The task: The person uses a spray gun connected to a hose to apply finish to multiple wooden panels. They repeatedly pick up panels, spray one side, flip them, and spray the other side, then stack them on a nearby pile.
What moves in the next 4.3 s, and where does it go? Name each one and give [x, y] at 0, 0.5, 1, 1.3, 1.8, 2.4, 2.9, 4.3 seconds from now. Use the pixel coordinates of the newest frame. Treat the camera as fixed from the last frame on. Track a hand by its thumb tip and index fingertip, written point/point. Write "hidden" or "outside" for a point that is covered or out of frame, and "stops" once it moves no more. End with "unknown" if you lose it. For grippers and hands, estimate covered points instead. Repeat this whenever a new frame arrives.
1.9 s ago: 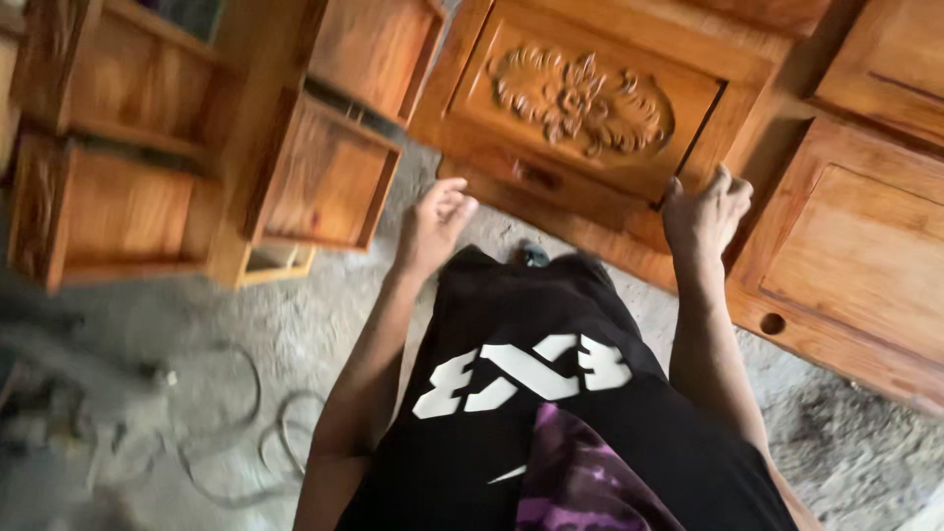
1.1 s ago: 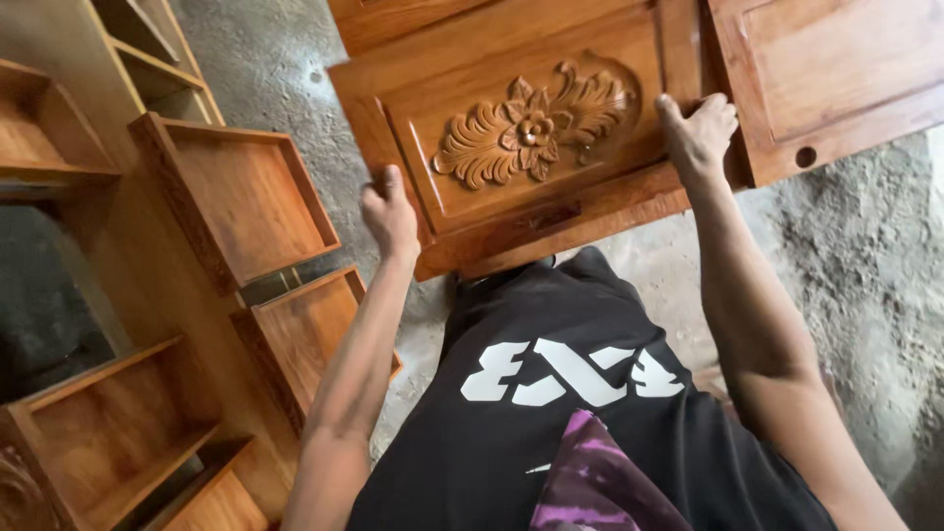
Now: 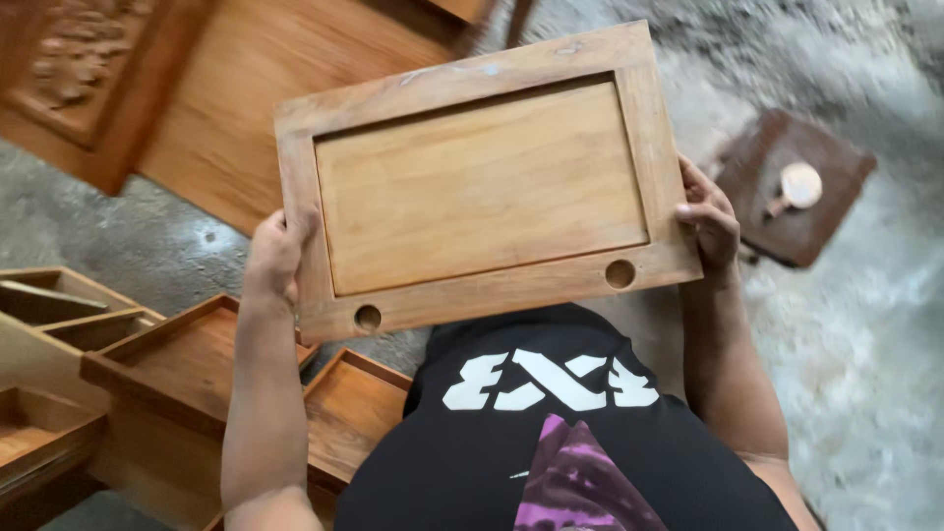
carved wooden cabinet door: [482, 184] [646, 272] [766, 254] [778, 214] [779, 204] [900, 265] stops
left hand: [311, 207]/[319, 210] [542, 226]/[518, 225] [672, 186]/[661, 185] [717, 145]/[707, 153] [715, 139]/[691, 138] [886, 406]/[882, 427] outside outside
right hand: [680, 211]/[657, 146] [764, 330]/[758, 330] [863, 319]/[846, 333] [850, 268]/[837, 286] [844, 247]/[840, 262] [892, 412]/[919, 402] outside outside

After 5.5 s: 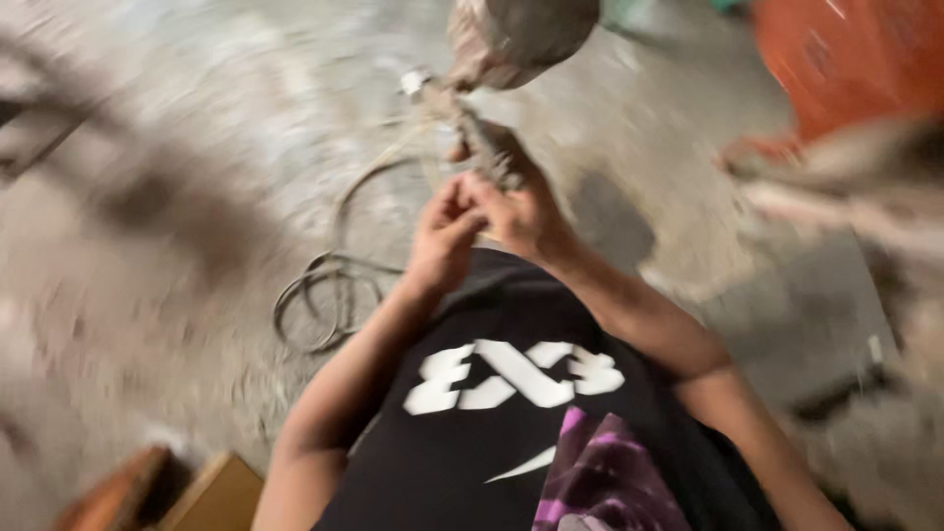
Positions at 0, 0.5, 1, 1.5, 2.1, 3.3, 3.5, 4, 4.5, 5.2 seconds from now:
metal spray gun with cup: [475, 96] [128, 182] outside outside outside [19, 120] [48, 94] outside outside outside
long yellowish air hose: [361, 174] [180, 284] [88, 301] outside outside outside [11, 290] [30, 203] outside outside
left hand: [483, 209]/[482, 180] [271, 258]/[272, 236] [166, 249]/[178, 237] [80, 186]/[80, 175] [9, 333]/[14, 341] [49, 296]/[42, 300] [81, 267]/[72, 270] [93, 172]/[83, 172] [29, 160]/[17, 161] outside
right hand: [478, 177]/[470, 135] [181, 254]/[170, 226] [24, 230]/[46, 229] outside outside [51, 145]/[77, 150] [78, 128]/[104, 133] [22, 25]/[53, 33] outside outside

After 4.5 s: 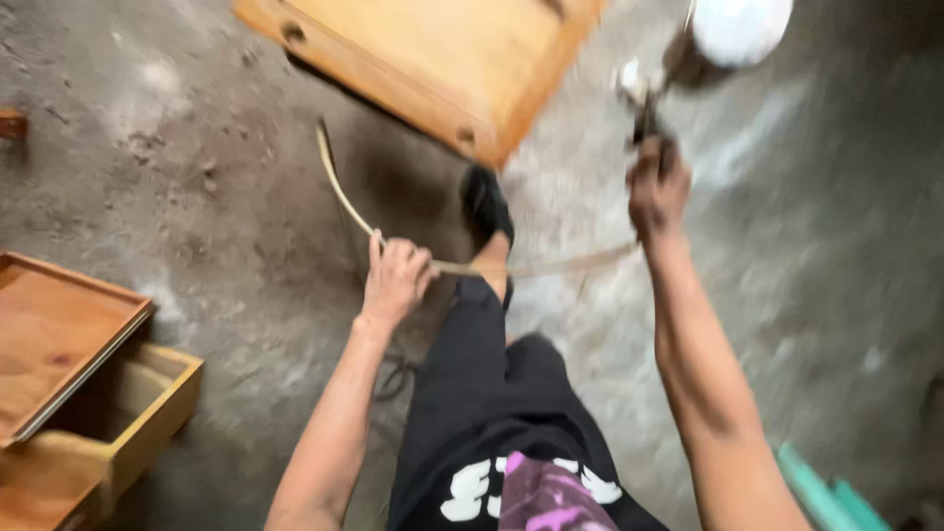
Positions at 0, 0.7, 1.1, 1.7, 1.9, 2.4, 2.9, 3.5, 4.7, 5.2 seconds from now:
metal spray gun with cup: [667, 81] outside outside outside outside outside outside outside outside hidden
long yellowish air hose: [376, 239] [407, 182] [633, 178] [757, 197] [733, 174] [729, 154] [729, 144] [706, 154] [694, 227] [697, 223]
left hand: [436, 269]/[427, 257] [484, 129]/[471, 117] [656, 79]/[639, 78] [782, 90]/[774, 99] [757, 58]/[732, 60] [724, 48]/[698, 54] [728, 31]/[705, 41] [696, 39]/[687, 52] [688, 137]/[692, 144] [697, 127]/[693, 135]
right hand: [651, 142]/[634, 146] outside outside outside outside outside outside outside outside outside

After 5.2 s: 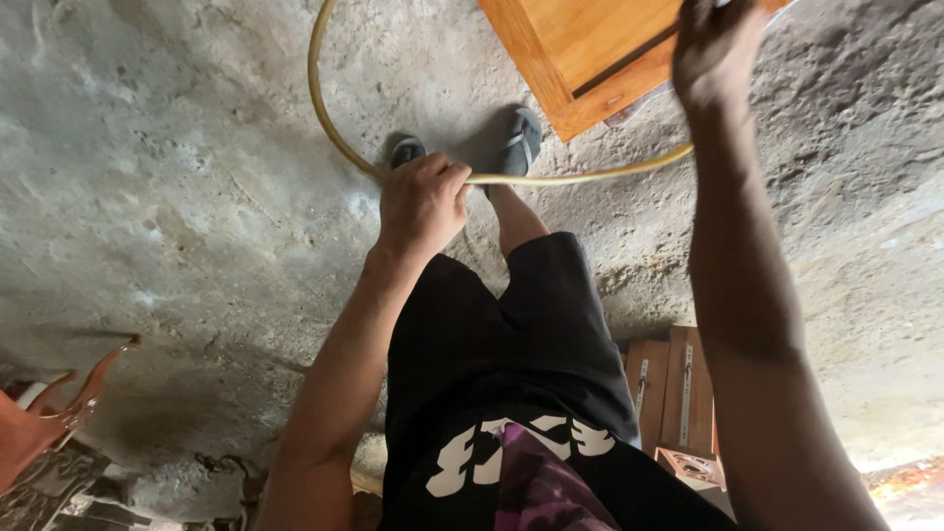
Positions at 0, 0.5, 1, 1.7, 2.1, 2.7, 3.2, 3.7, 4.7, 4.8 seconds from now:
metal spray gun with cup: hidden hidden hidden [732, 18] [605, 90] [676, 156] [730, 16] outside outside outside
long yellowish air hose: [372, 173] [382, 140] [346, 109] [362, 127] [349, 153] [315, 101] outside outside hidden hidden
left hand: [466, 185]/[461, 180] [488, 157]/[481, 145] [458, 144]/[462, 117] [450, 169]/[459, 145] [419, 200]/[432, 177] [391, 161]/[404, 141] [362, 44]/[375, 29] outside unknown

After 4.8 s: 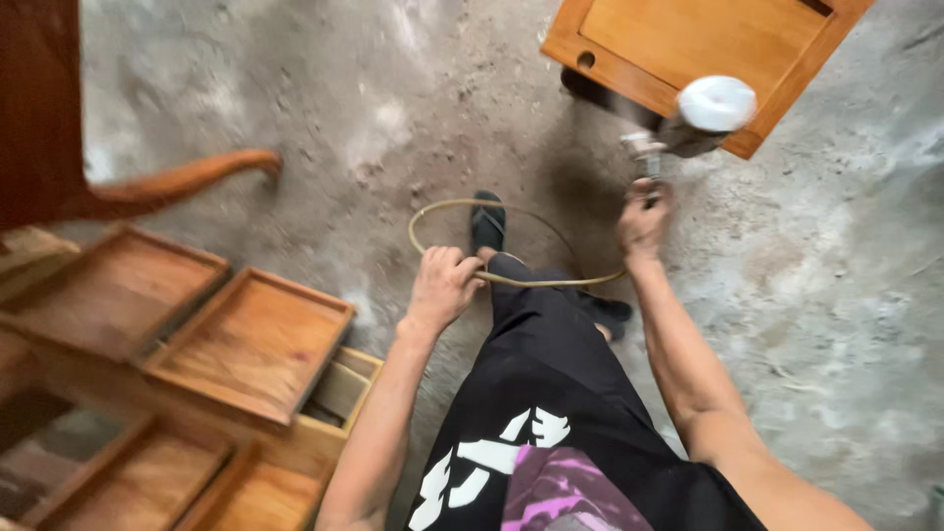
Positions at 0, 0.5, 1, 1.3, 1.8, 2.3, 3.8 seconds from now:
metal spray gun with cup: [667, 140] [628, 59] outside [532, 62] outside hidden outside
long yellowish air hose: [420, 251] [401, 170] outside outside outside outside outside
left hand: [481, 284]/[479, 271] [379, 155]/[380, 135] outside outside outside outside outside
right hand: [641, 172]/[641, 185] [589, 85]/[572, 97] outside [510, 28]/[503, 56] outside/[556, 6] [712, 36]/[700, 54] outside

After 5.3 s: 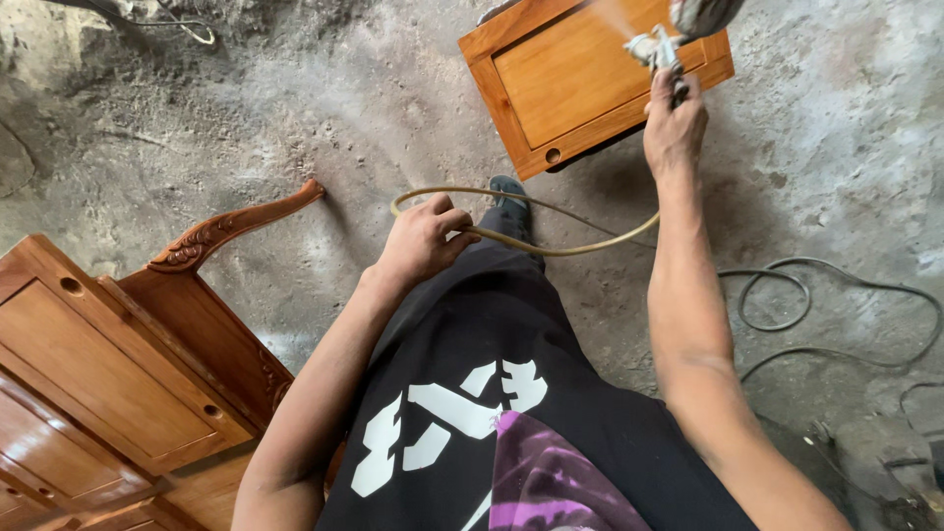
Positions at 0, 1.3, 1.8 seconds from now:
metal spray gun with cup: [676, 41] [623, 94] [672, 152]
long yellowish air hose: [479, 233] [492, 256] [535, 291]
left hand: [477, 240]/[466, 231] [485, 264]/[479, 254] [529, 301]/[522, 288]
right hand: [666, 62]/[659, 84] [619, 139]/[627, 138] [673, 198]/[682, 205]

